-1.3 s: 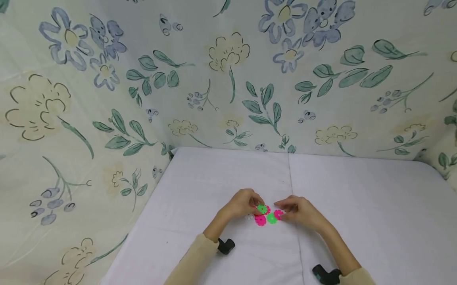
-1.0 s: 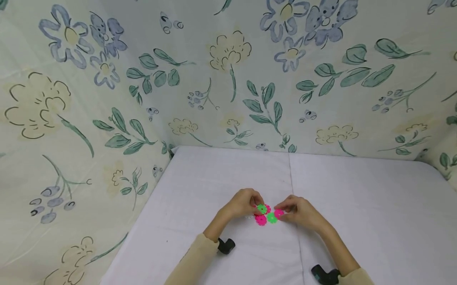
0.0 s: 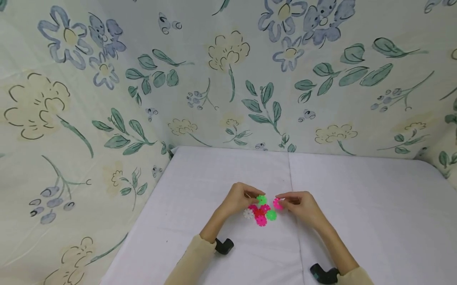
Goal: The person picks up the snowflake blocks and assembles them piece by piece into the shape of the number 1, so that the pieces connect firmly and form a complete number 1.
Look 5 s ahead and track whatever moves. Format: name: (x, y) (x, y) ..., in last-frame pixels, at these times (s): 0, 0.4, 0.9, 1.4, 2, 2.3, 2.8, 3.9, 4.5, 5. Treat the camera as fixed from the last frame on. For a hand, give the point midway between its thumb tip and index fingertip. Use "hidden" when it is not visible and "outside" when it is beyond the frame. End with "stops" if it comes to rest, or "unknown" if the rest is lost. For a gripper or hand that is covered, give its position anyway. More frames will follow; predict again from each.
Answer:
green snowflake block: (261, 200) (263, 195) (264, 192) (265, 190) (266, 189) (264, 189) (261, 190) stops
pink snowflake block: (278, 204) (275, 196) (273, 192) (272, 191) (271, 191) (270, 191) stops
green snowflake block: (271, 215) (271, 215) (271, 215) (271, 215) (271, 215) (271, 215) (271, 215) (274, 204) (276, 194) (276, 191)
left hand: (266, 199) (267, 195) (267, 192) (267, 191) (268, 189) (267, 190) stops
right hand: (283, 201) (281, 194) (279, 190) (277, 189) (278, 188) (277, 188) (274, 208) (279, 204) (283, 193) (283, 191)

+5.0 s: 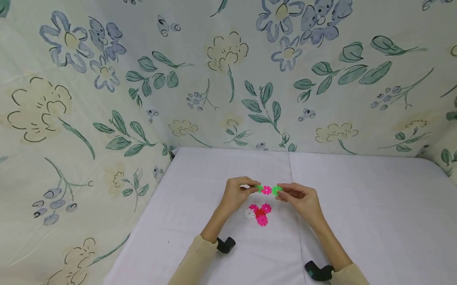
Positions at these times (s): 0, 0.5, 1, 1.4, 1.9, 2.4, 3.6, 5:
green snowflake block: (260, 188) (261, 188) (262, 188) (261, 188) (259, 187) (252, 183) stops
pink snowflake block: (267, 190) (268, 189) (269, 189) (269, 189) (266, 187) (258, 184) stops
green snowflake block: (276, 191) (277, 189) (278, 189) (276, 188) (274, 187) (267, 185) stops
pink snowflake block: (262, 220) (262, 220) (262, 220) (262, 220) (262, 220) (262, 220) (263, 223) (279, 188)
left hand: (264, 188) (266, 188) (267, 187) (266, 187) (263, 185) (256, 182) stops
right hand: (284, 191) (283, 190) (284, 189) (283, 190) (285, 185) (272, 202) (266, 223) (287, 185)

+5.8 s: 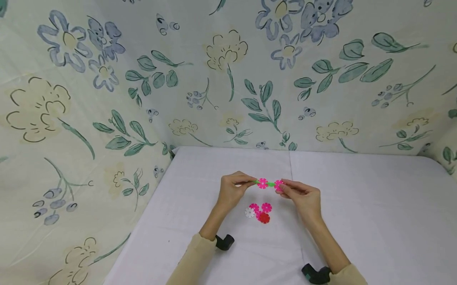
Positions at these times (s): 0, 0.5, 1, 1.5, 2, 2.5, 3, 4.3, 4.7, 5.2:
pink snowflake block: (263, 184) (264, 185) (264, 184) (256, 180) (255, 180) (257, 183) (257, 183) (257, 186) (249, 190) (246, 190)
green snowflake block: (271, 184) (272, 185) (271, 184) (264, 180) (263, 180) (265, 182) (265, 183) (265, 186) (257, 190) (254, 190)
pink snowflake block: (278, 186) (279, 185) (278, 184) (272, 180) (271, 180) (273, 183) (273, 183) (273, 187) (265, 191) (261, 190)
left hand: (260, 182) (262, 183) (261, 183) (254, 179) (252, 179) (255, 181) (255, 181) (260, 185) (266, 191) (265, 190)
right hand: (287, 183) (288, 182) (286, 182) (287, 181) (271, 207) (266, 219) (267, 223) (277, 188) (271, 192) (271, 196)

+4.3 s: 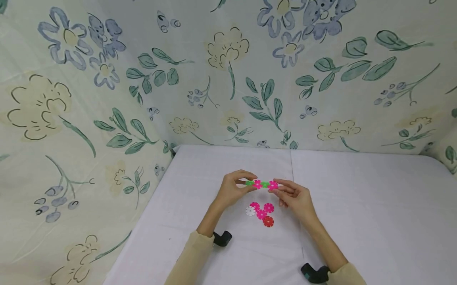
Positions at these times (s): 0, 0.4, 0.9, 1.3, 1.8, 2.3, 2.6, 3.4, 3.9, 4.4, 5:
pink snowflake block: (258, 184) (250, 188) (247, 189) (247, 189) (247, 189) (247, 189) (247, 189) (248, 191) (249, 192) (250, 192) hidden
green snowflake block: (266, 184) (258, 189) (254, 189) (254, 188) (256, 189) (255, 189) (255, 189) (256, 192) stops
pink snowflake block: (273, 186) (266, 190) (262, 189) (262, 187) (263, 188) (262, 189) (262, 189) (263, 192) stops
red snowflake block: (268, 222) (268, 222) (268, 222) (269, 222) (268, 222) (269, 222) (268, 221) (274, 192) stops
left hand: (261, 183) (267, 190) (266, 189) (266, 188) (267, 189) (267, 189) (267, 189) (268, 193) stops
right hand: (278, 186) (272, 191) (272, 194) (270, 223) (271, 225) (271, 224) (271, 222) (281, 192) (282, 191) (280, 192) (278, 193)

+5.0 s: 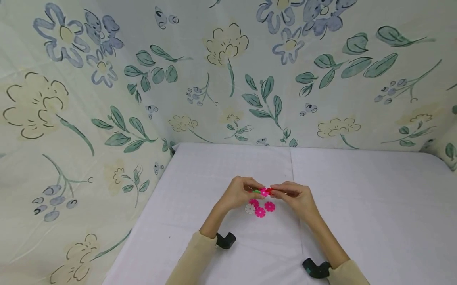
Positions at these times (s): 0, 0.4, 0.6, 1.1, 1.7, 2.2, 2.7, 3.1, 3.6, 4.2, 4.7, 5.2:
green snowflake block: (256, 192) (255, 190) (255, 190) (251, 188) (245, 187) (245, 187) (246, 188) (247, 190) (248, 191) hidden hidden hidden
pink snowflake block: (265, 192) (263, 191) (262, 191) (258, 188) (254, 187) (254, 187) (254, 188) (255, 191) (256, 191) (256, 191) (255, 191) (246, 186)
red snowflake block: (271, 190) (269, 190) (270, 189) (266, 188) (260, 187) (260, 188) (261, 190) (262, 192) (263, 192) (263, 191) (262, 189) (253, 185)
pink snowflake block: (270, 207) (270, 207) (270, 207) (270, 207) (269, 206) (272, 206) (273, 191) (272, 191) (270, 191) (270, 190) (269, 190) (261, 186)
right hand: (277, 191) (278, 189) (279, 189) (277, 187) (273, 204) (274, 207) (279, 192) (279, 190) (279, 191) (277, 189) (277, 188) (273, 191)

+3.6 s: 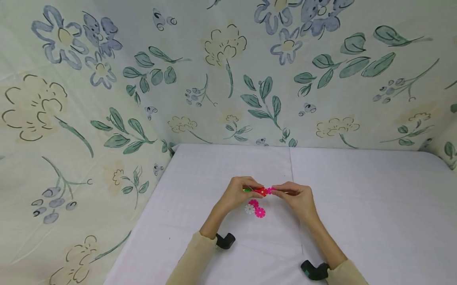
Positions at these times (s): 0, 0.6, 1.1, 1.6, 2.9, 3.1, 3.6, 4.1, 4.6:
pink snowflake block: (256, 191) (255, 191) (254, 191) (246, 186) (242, 186) (243, 186) (244, 187) (247, 189) hidden
red snowflake block: (263, 192) (262, 191) (261, 189) (253, 186) (250, 185) (251, 185) (253, 187) (255, 189) (257, 189)
pink snowflake block: (269, 191) (269, 190) (268, 190) (260, 186) (257, 185) (258, 186) (261, 189) (262, 191) (265, 191)
pink snowflake block: (261, 212) (261, 212) (261, 212) (261, 212) (265, 208) (267, 200) (272, 188) stops
right hand: (278, 191) (277, 189) (276, 188) (272, 191) (268, 208) (269, 200) (277, 188) stops

